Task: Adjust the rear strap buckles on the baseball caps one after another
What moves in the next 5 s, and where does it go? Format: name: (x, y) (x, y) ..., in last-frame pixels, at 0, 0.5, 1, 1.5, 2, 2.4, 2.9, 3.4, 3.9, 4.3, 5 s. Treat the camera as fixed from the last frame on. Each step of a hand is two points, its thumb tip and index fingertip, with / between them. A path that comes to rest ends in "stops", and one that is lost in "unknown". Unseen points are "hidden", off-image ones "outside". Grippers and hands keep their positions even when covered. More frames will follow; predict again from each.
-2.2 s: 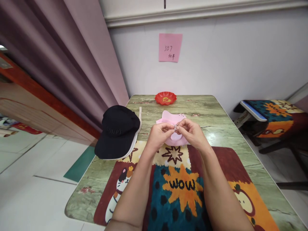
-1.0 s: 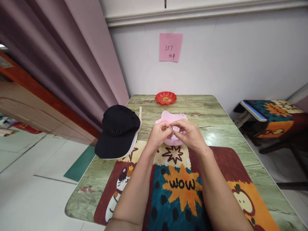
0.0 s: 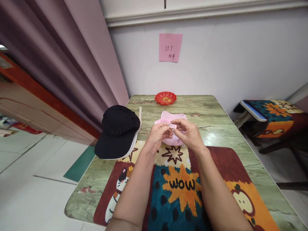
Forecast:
left hand: (173, 128)/(171, 127) (171, 128)/(169, 129) (162, 127)/(161, 127) (170, 128)/(169, 128) (169, 127)/(167, 125) (171, 126)/(166, 126) (174, 126)/(171, 126) (173, 125)/(168, 126) (173, 127)/(167, 127) (166, 125)/(162, 126) (173, 129)/(169, 132)
right hand: (174, 130)/(171, 124) (174, 129)/(171, 126) (174, 129)/(171, 125) (174, 129)/(172, 122) (176, 127)/(176, 133) (171, 129)/(170, 124) (172, 129)/(170, 123) (172, 128)/(171, 125) (172, 129)/(170, 126) (176, 131)/(177, 129) (176, 129)/(177, 133)

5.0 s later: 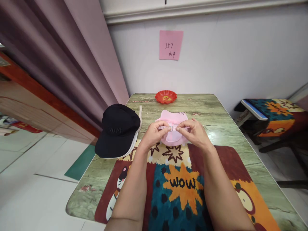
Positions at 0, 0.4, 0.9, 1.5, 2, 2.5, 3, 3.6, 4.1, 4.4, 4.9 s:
pink baseball cap: (173, 128) (173, 128) (173, 128) (173, 128) (173, 127) (173, 128) (174, 128) (176, 128) (174, 136) (174, 136) (176, 144)
left hand: (173, 128)/(170, 131) (170, 128)/(166, 130) (171, 130)/(169, 132) (159, 118)/(158, 115) (170, 125)/(171, 130) (172, 129)/(170, 132) (150, 128)/(154, 116) (159, 123)/(159, 117) (148, 117)/(158, 114) (149, 119)/(159, 114) (150, 128)/(160, 121)
right hand: (176, 128)/(177, 132) (176, 128)/(178, 133) (169, 132)/(172, 136) (187, 118)/(183, 119) (172, 128)/(172, 131) (171, 130)/(173, 134) (200, 128)/(194, 122) (193, 124)/(192, 119) (190, 120)/(185, 118) (198, 118)/(185, 117) (193, 130)/(183, 127)

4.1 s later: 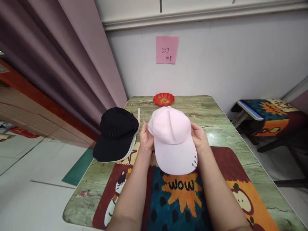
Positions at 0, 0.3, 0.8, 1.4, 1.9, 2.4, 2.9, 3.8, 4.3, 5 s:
pink baseball cap: (172, 138) (172, 138) (175, 146) (173, 156) (173, 159) (174, 159) (176, 159) (167, 148) (214, 122) (216, 130)
left hand: (146, 120)/(156, 117) (147, 122)/(157, 117) (149, 131)/(159, 124) (147, 143)/(160, 137) (148, 146)/(161, 142) (151, 149)/(158, 144) (154, 151)/(158, 146) (147, 142)/(150, 135) (148, 141)/(155, 138) (151, 142)/(156, 140)
right hand: (187, 122)/(183, 120) (195, 120)/(182, 119) (191, 132)/(181, 129) (192, 139)/(181, 138) (190, 145)/(183, 143) (191, 147)/(187, 143) (196, 145)/(192, 142) (184, 181)/(185, 159) (226, 145)/(233, 136) (233, 146)/(240, 147)

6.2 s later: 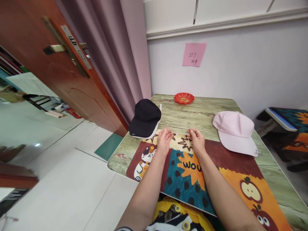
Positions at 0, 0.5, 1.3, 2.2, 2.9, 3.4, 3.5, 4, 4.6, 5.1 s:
black baseball cap: (145, 117) (145, 117) (146, 115) (189, 123) (188, 133) (189, 133) (189, 133) (186, 132) (186, 131) (191, 133)
left hand: (166, 129)/(166, 128) (153, 132)/(154, 133) (144, 126)/(142, 130) (179, 140)/(177, 136) (172, 127)/(168, 124) (181, 131)/(176, 123) (187, 133)/(183, 125) (205, 149)/(215, 145) (193, 139)/(192, 142) (189, 133)/(194, 130)
right hand: (190, 130)/(189, 130) (189, 131)/(187, 131) (188, 131)/(187, 131) (201, 130)/(197, 125) (200, 130)/(198, 131) unknown

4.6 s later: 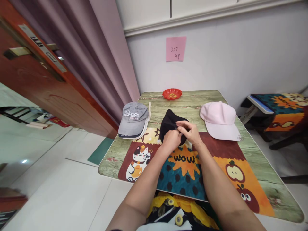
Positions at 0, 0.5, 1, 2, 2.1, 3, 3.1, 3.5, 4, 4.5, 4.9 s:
black baseball cap: (174, 127) (178, 129) (177, 129) (178, 125) (178, 125) (179, 131) stops
left hand: (181, 133)/(181, 136) (176, 128)/(181, 125) (167, 127)/(170, 126) (176, 115)/(175, 116) (177, 115)/(176, 116) (174, 122)/(173, 118) (173, 122)/(171, 117) (173, 122)/(171, 117) (172, 122)/(170, 117) (173, 123)/(171, 118) (174, 126)/(172, 119)
right hand: (179, 127)/(177, 125) (187, 124)/(184, 122) (191, 120)/(189, 123) (178, 115)/(179, 117) (177, 117)/(180, 119) (179, 114)/(182, 121) (178, 115)/(181, 122) (177, 117)/(178, 123) (174, 120)/(178, 126) (174, 120)/(178, 127) (176, 122)/(175, 125)

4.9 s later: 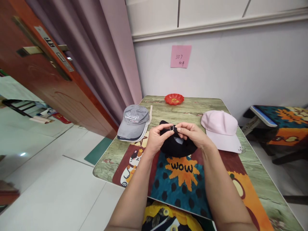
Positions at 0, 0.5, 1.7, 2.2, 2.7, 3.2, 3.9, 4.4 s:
black baseball cap: (178, 140) (177, 140) (175, 140) (175, 140) (174, 140) (172, 137) stops
left hand: (174, 132)/(173, 126) (176, 133)/(175, 127) (170, 129)/(168, 132) (168, 127)/(167, 130) (171, 132)/(170, 130) (163, 130)/(164, 130) (167, 131)/(165, 130) (173, 134)/(167, 128)
right hand: (176, 129)/(175, 132) (176, 128)/(176, 131) (170, 135)/(168, 129) (169, 134)/(168, 128) (171, 135)/(171, 128) (176, 127)/(177, 129) (167, 129)/(162, 128) (171, 123)/(170, 128)

